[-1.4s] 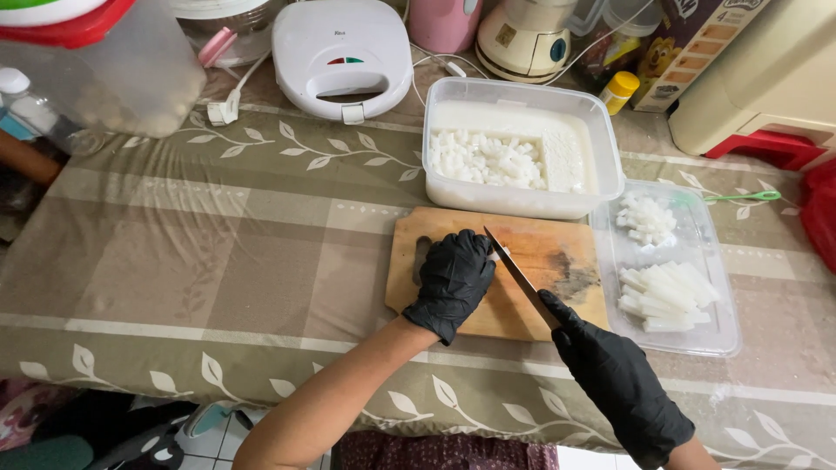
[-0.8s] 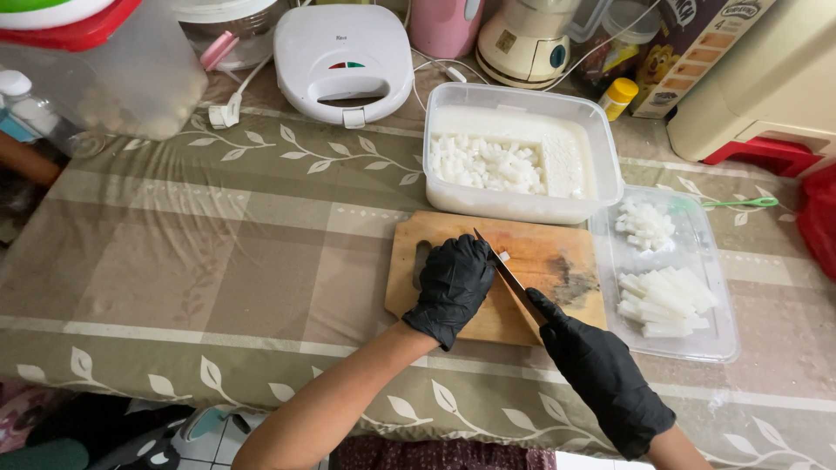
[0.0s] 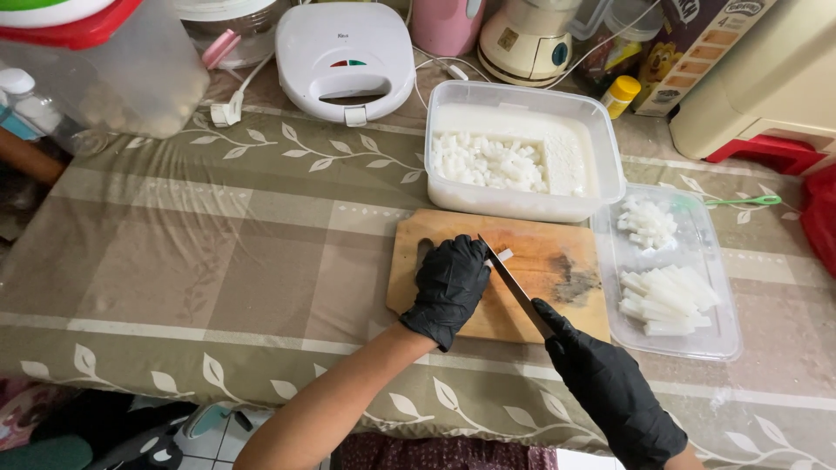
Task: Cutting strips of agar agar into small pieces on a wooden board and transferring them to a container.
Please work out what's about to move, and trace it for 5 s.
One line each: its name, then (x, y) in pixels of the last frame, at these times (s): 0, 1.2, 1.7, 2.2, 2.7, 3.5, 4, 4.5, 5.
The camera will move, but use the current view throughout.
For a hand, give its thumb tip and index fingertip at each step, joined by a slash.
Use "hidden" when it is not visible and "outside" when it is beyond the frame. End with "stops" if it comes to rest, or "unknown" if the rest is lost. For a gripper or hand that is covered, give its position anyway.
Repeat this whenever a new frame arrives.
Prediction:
kitchen knife with metal handle: (536, 317) (534, 319) (523, 313) (527, 318) (520, 319) (520, 316) (500, 299) stops
left hand: (481, 259)/(475, 263) (477, 261)/(469, 270) (477, 264)/(468, 265) (479, 266)/(466, 264) (472, 262)/(464, 261) (470, 260)/(463, 269) (478, 248)/(472, 231) (480, 272)/(469, 257) (481, 269)/(467, 253)
right hand: (558, 352)/(542, 304) (555, 353)/(539, 304) (542, 346)/(526, 299) (551, 352)/(532, 304) (543, 353)/(524, 305) (539, 351)/(524, 304) (536, 325)/(512, 295) (517, 311)/(500, 289) (511, 311)/(498, 285)

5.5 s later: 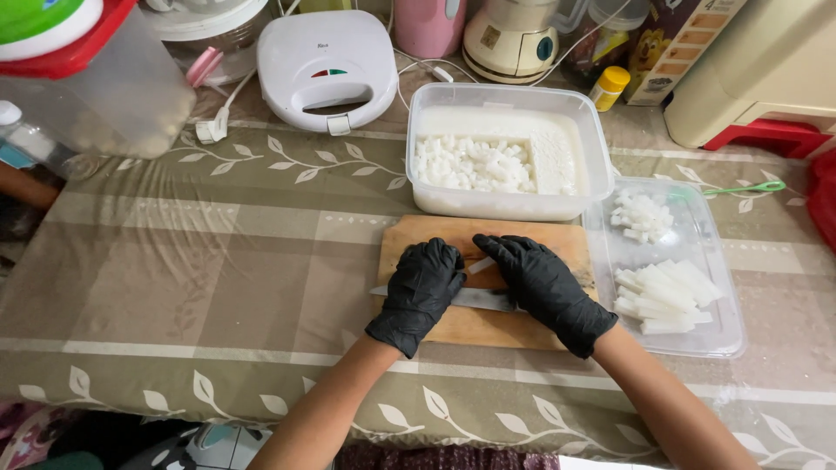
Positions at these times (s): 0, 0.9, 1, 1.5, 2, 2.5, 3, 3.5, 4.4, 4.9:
left hand: (471, 273)/(454, 255) (462, 269)/(461, 267) (462, 268)/(462, 269) (571, 259)/(573, 254) (678, 210)/(684, 195) (677, 215)/(685, 193) (667, 227)/(675, 198) (561, 232)/(575, 203) (479, 270)/(466, 246) (480, 271)/(465, 248)
right hand: (510, 278)/(480, 234) (710, 211)/(702, 190) (764, 210)/(763, 191) (688, 228)/(685, 208) (656, 227)/(664, 210) (655, 222)/(662, 211) (659, 223)/(671, 206) (660, 197)/(668, 180) (497, 273)/(489, 256) (499, 273)/(503, 263)

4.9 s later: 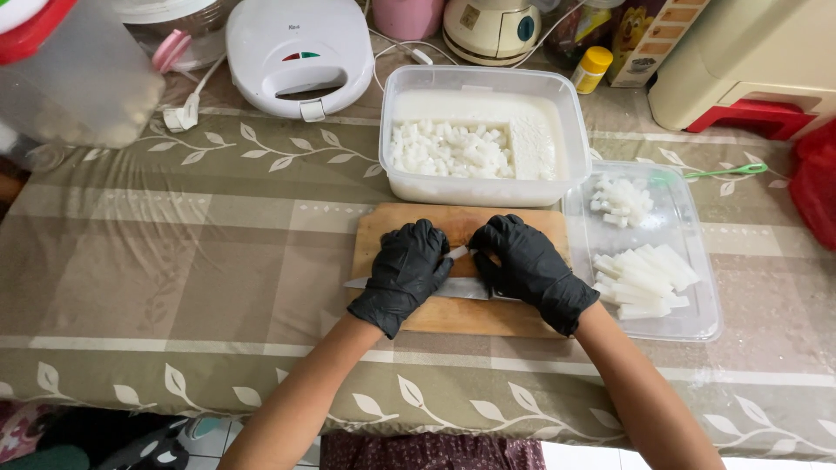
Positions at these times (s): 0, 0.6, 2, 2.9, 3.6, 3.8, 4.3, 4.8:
left hand: (458, 257)/(443, 234) (476, 254)/(463, 234) (615, 209)/(601, 201) (458, 257)/(443, 229) (465, 259)/(450, 239) (469, 261)/(456, 240) (469, 267)/(459, 244) (524, 268)/(527, 237)
right hand: (476, 259)/(481, 249) (656, 209)/(657, 203) (656, 194)/(658, 190) (459, 261)/(456, 247) (488, 261)/(490, 247) (563, 226)/(565, 212) (643, 214)/(651, 205) (646, 209)/(654, 205)

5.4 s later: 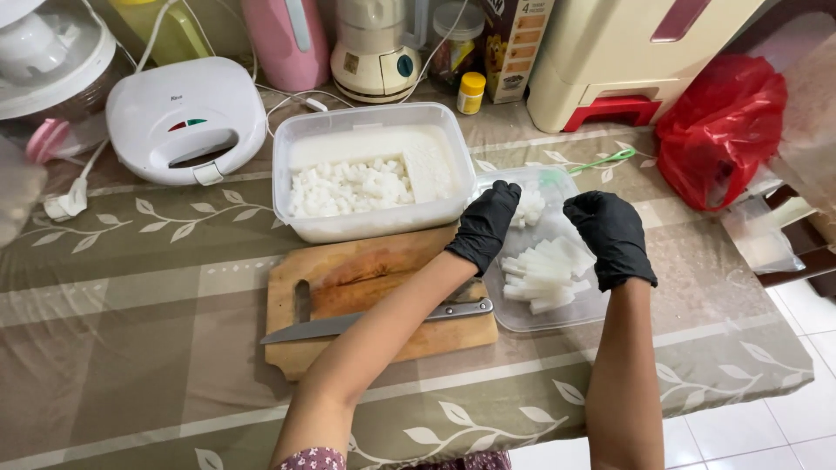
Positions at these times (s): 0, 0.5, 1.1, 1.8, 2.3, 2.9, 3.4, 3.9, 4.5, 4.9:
kitchen knife with metal handle: (384, 319) (384, 319) (384, 319) (384, 319) (384, 319) (384, 319) (384, 319) (384, 319) (403, 311) (429, 305)
white agar agar strip: hidden hidden hidden hidden (533, 231) (388, 279) (366, 285) (365, 284) (353, 293) (353, 293)
left hand: (544, 227)/(543, 199) (541, 231)/(539, 205) (552, 250)/(544, 235) (551, 256)/(543, 249) (523, 242)/(516, 230) (386, 285)/(379, 271) (380, 290)/(365, 264) (362, 275)/(344, 267) (334, 252)/(319, 243) (335, 254)/(325, 248)
right hand: (568, 211)/(573, 204) (575, 239)/(578, 230) (570, 269)/(564, 247) (560, 252)/(560, 238) (535, 232)/(539, 212) (398, 282)/(394, 264) (363, 281)/(370, 265) (387, 284)/(383, 271) (432, 326)/(398, 302) (434, 320)/(433, 289)

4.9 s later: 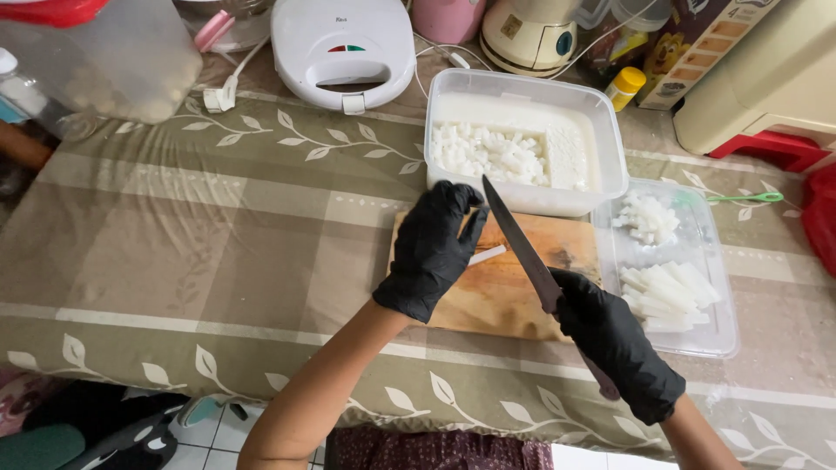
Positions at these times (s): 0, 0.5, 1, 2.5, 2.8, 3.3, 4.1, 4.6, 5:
kitchen knife with metal handle: (547, 287) (541, 300) (538, 305) (535, 312) (533, 308) (530, 308) (529, 316) stops
left hand: (483, 211)/(477, 202) (490, 264)/(483, 253) (490, 263)/(483, 254) (488, 256)/(482, 250) (487, 255)/(482, 250) (481, 257)/(477, 253) (474, 254)/(469, 256) stops
right hand: (549, 303)/(552, 273) (554, 324)/(544, 284) (552, 325)/(541, 286) (552, 336)/(541, 298) (550, 334)/(536, 292) (546, 333)/(533, 291) (546, 341)/(534, 301) stops

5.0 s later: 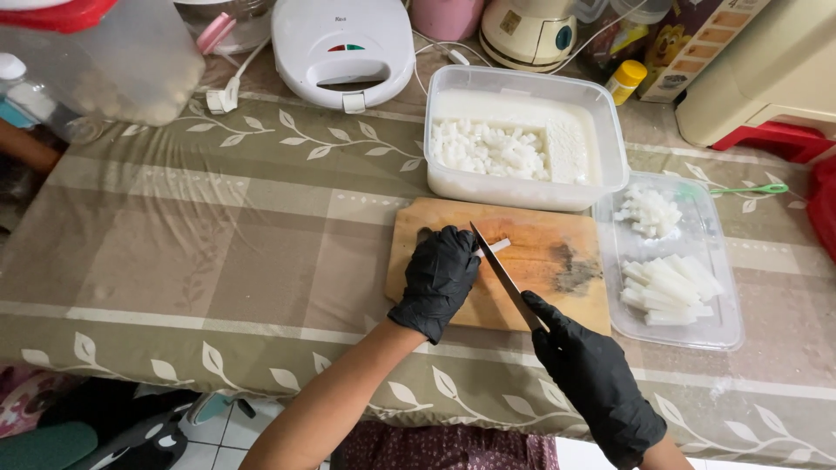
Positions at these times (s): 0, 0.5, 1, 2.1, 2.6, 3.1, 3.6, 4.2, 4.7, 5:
kitchen knife with metal handle: (526, 312) (518, 303) (526, 312) (509, 302) (522, 305) (495, 284) stops
white agar agar strip: (491, 248) (494, 248) (488, 250) (491, 250) (491, 250) (491, 250) (490, 248) (488, 248) (494, 248) (545, 254)
left hand: (471, 253)/(468, 255) (472, 250)/(469, 251) (468, 254)/(465, 253) (468, 249)/(462, 252) (468, 235)/(462, 233) (479, 253)/(472, 234) (485, 256)/(468, 228) (482, 252)/(466, 226) (488, 250)/(479, 234) (546, 256)/(551, 236)
right hand: (544, 335)/(532, 295) (535, 328)/(519, 285) (540, 336)/(528, 293) (526, 327)/(509, 285) (540, 326)/(528, 291) (505, 302)/(505, 295) (494, 303)/(495, 288) (514, 260)/(500, 226) (546, 234)/(545, 214) (658, 211)/(664, 187)

